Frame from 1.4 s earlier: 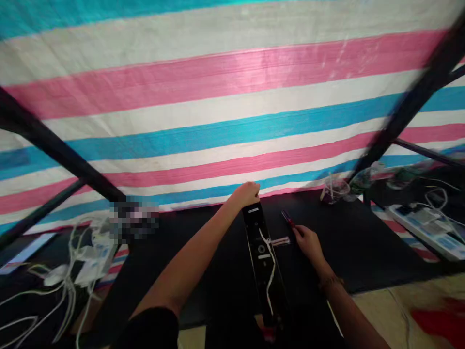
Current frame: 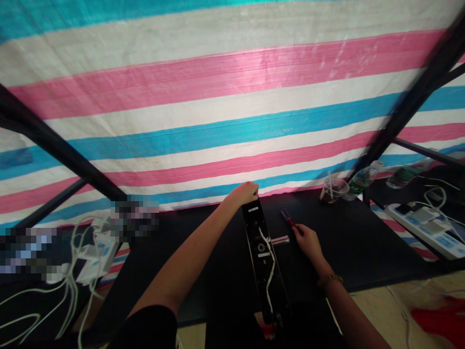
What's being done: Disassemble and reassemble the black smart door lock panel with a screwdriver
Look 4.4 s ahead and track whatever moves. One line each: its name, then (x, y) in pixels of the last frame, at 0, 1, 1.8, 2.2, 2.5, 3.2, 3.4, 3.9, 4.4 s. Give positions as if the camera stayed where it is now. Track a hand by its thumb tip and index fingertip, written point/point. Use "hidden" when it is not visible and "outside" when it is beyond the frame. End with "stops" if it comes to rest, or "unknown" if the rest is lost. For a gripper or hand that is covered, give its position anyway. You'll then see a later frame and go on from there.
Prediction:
black lock back cover plate: (264, 259) (264, 259) (264, 259) (264, 259) (264, 259) (265, 257) (266, 256) (304, 233) (311, 220)
red and blue screwdriver: (296, 231) (296, 230) (296, 230) (298, 230) (302, 227) (308, 229) stops
right hand: (294, 228)/(291, 226) (294, 228)/(291, 227) (294, 227)/(291, 227) (296, 228)/(293, 227) (299, 227)/(297, 227) (255, 224)/(250, 220) (256, 224)/(251, 225) (298, 258)/(291, 252) (305, 205)/(297, 204)

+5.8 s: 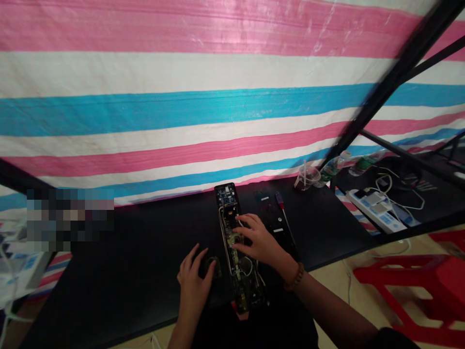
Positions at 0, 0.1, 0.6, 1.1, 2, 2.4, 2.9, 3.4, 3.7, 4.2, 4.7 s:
white connector cable: (256, 264) (256, 264) (256, 264) hidden hidden hidden hidden (254, 252) (265, 262) (265, 239) (266, 223)
left hand: (211, 260)/(208, 250) (211, 251)/(210, 244) (221, 208)/(224, 210) (224, 212)/(226, 213) (213, 230)/(194, 221) (218, 235)/(223, 229) (220, 227)/(222, 224) (212, 221)/(214, 221) (228, 233)/(216, 224) (222, 235)/(225, 226) (220, 236)/(218, 223)
right hand: (236, 244)/(233, 233) (234, 248)/(231, 242) (256, 214)/(253, 215) (234, 227)/(230, 225) (230, 230)/(227, 233) (226, 226)/(224, 228) (224, 227)/(221, 227) (240, 228)/(239, 218) (244, 220)/(237, 205) (237, 208)/(234, 209) (249, 198)/(244, 196)

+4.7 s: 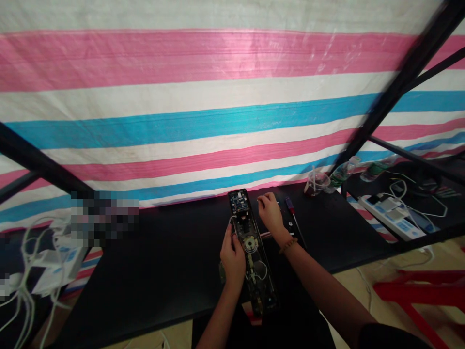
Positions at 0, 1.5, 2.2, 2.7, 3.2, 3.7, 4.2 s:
white connector cable: (277, 225) (285, 236) stops
right hand: (260, 202)/(256, 200) (260, 235)/(255, 222) (255, 224)/(251, 218) (256, 225)/(251, 221) (258, 232)/(253, 232) (257, 228)/(251, 230) (255, 223)/(250, 230)

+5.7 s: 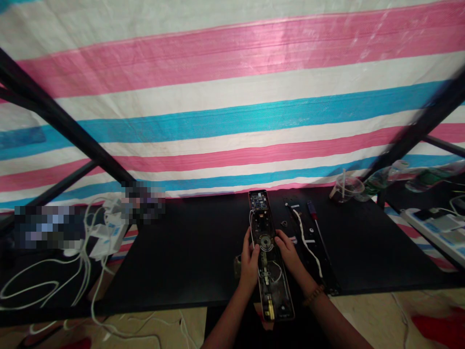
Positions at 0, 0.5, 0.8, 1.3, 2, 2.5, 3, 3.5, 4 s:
right hand: (274, 237)/(271, 233) (276, 241)/(271, 239) (276, 237)/(276, 221) (272, 225)/(267, 229) (273, 225)/(268, 230) (274, 232)/(269, 237) (275, 238)/(269, 236) (275, 238)/(269, 236) (272, 226)/(267, 233)

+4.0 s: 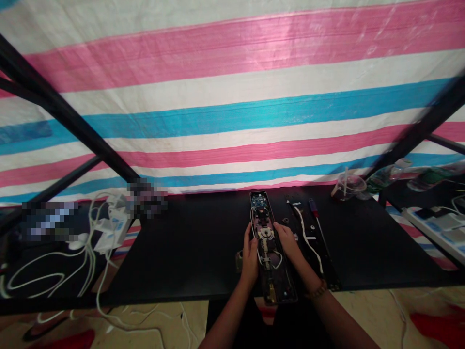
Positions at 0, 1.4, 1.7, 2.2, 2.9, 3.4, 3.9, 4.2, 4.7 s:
right hand: (274, 222)/(268, 229) (276, 228)/(271, 234) (276, 228)/(271, 235) (276, 226)/(270, 230) (274, 221)/(270, 231) (274, 223)/(269, 230) (276, 228)/(271, 234) (277, 228)/(271, 236) (277, 233)/(273, 231)

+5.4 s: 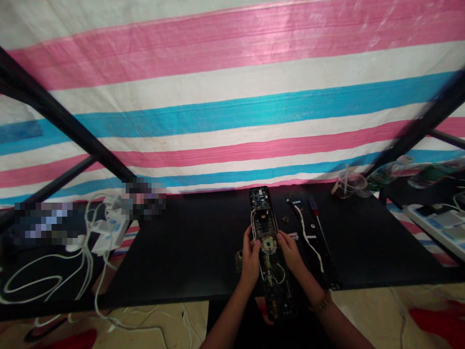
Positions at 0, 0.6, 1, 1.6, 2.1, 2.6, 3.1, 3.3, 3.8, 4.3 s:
right hand: (277, 234)/(272, 234) (274, 220)/(270, 230) (273, 219)/(270, 229) (276, 224)/(272, 233) (275, 224)/(272, 233) (275, 223)/(272, 233) (275, 219)/(271, 230) (274, 220)/(271, 230) (275, 220)/(270, 229) (276, 224)/(272, 233)

